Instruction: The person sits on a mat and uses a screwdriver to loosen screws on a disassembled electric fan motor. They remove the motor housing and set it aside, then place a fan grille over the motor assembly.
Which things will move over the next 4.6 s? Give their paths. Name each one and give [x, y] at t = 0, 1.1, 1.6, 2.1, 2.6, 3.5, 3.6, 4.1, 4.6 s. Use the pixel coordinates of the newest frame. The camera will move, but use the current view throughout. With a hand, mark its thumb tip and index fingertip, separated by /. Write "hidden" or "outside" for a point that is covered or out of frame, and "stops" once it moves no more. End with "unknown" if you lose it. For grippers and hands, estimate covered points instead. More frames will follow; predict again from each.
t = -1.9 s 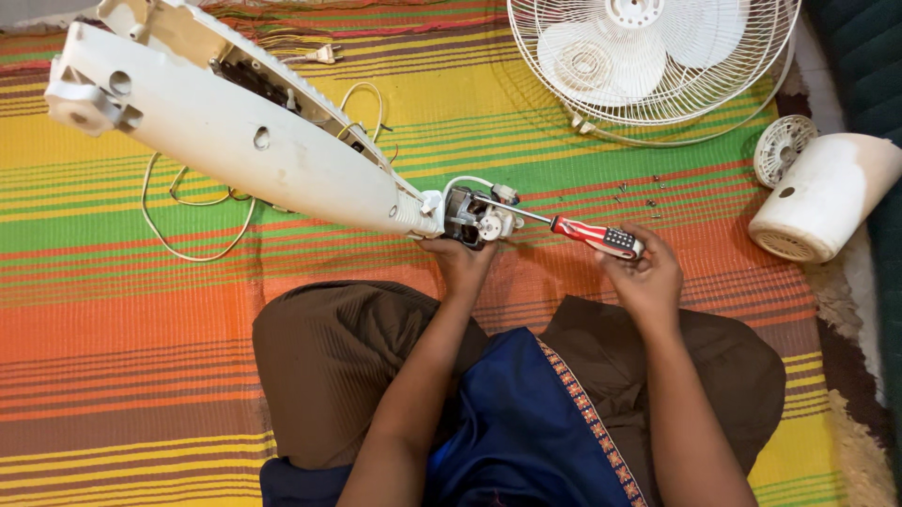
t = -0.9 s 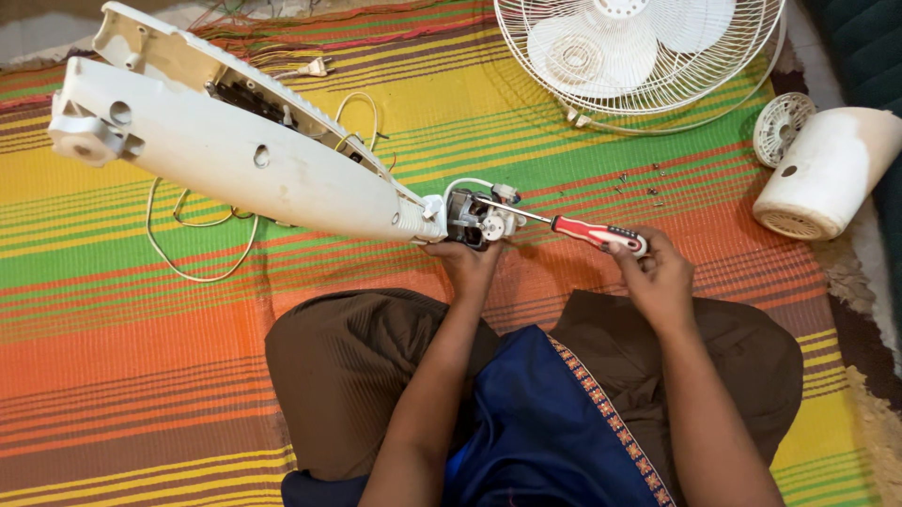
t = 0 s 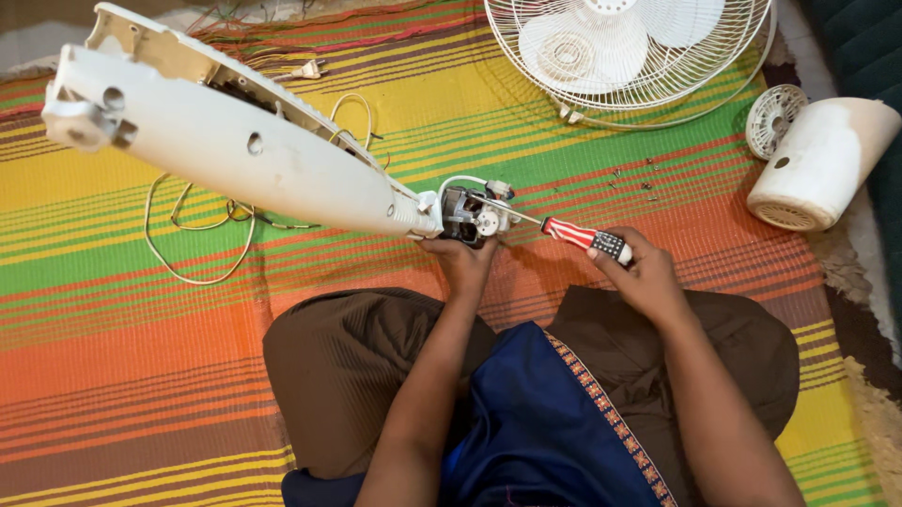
red and white handled screwdriver: [560, 230] [561, 231] [556, 242] [557, 250] [594, 242] [617, 262] [649, 258] stops
white fan stand with motor: [275, 156] [259, 173] [258, 196] [258, 206] [259, 228] [267, 244] [274, 242] [332, 210] [365, 194]
left hand: [497, 232]/[428, 226] [428, 222]/[394, 196] [430, 209]/[413, 202] [426, 210]/[409, 207] [426, 221]/[400, 206] [424, 251]/[406, 218] [428, 249]/[414, 213] [466, 259]/[462, 210] [474, 233]/[453, 197]
right hand: [594, 255]/[601, 241] [577, 245]/[590, 231] [581, 241]/[580, 262] [574, 248]/[580, 270] [613, 260]/[625, 241] [623, 250]/[643, 232] [592, 228]/[613, 212] [555, 234]/[536, 217] [545, 237]/[558, 180]

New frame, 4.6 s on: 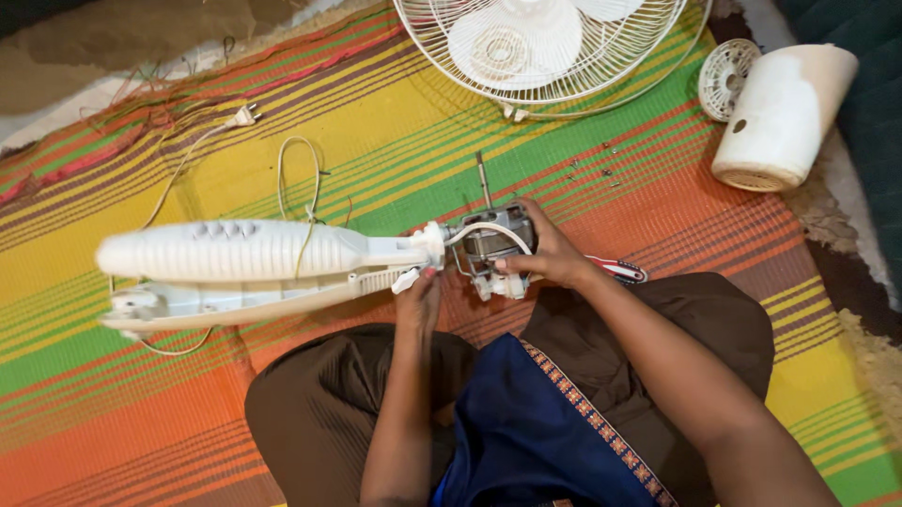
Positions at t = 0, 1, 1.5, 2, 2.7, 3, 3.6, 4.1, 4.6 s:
white fan stand with motor: [313, 261] [350, 258] [361, 261] [355, 259] [356, 249] [364, 252] [360, 256] stops
left hand: [434, 272]/[409, 236] [434, 252]/[428, 223] [430, 246]/[449, 234] [455, 283]/[449, 266] [255, 278]/[257, 307] [253, 276]/[260, 323] [340, 270]/[330, 270] [388, 274]/[359, 264] [449, 256]/[438, 209]
right hand: [502, 267]/[506, 203] [487, 263]/[499, 193] [494, 248]/[492, 196] [472, 246]/[495, 172] [477, 234]/[517, 169] [482, 234]/[515, 173] [481, 234]/[513, 176] [481, 234]/[514, 174] [485, 241]/[512, 179]

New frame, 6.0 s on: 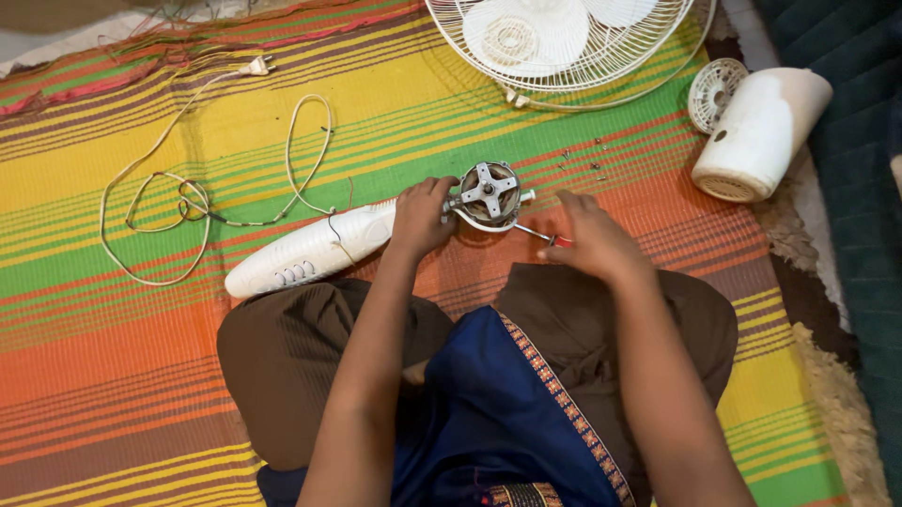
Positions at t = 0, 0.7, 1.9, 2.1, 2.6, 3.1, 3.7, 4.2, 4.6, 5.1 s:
white fan stand with motor: [369, 230] [375, 225] [385, 215] [385, 216] [384, 220] [381, 224] [377, 231] [372, 233] stops
small round white motor grille: [720, 94] [720, 94] [728, 83] [729, 84] [727, 76] [706, 68] [635, 102] [533, 172] [494, 179] [488, 182]
right hand: [543, 258]/[564, 191] [605, 205]/[628, 171] [670, 132]/[693, 100] [670, 132]/[696, 101] [677, 120]/[703, 86] [682, 120]/[697, 79] [664, 126]/[693, 102] [572, 187]/[578, 160] [533, 194]/[542, 165] [523, 198]/[535, 168]

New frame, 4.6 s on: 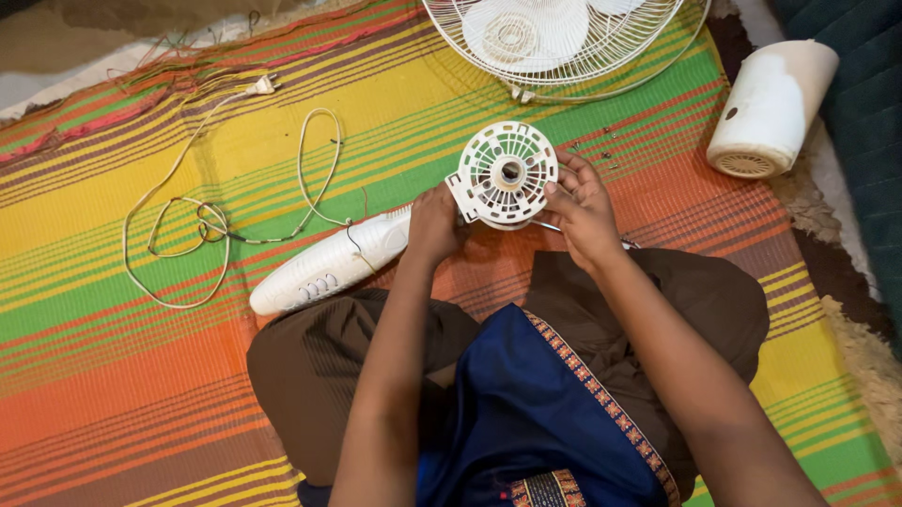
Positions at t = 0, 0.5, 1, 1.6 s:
right hand: [547, 185]/[554, 154] [537, 190]/[546, 158] [536, 198]/[547, 171] [533, 201]/[545, 173]

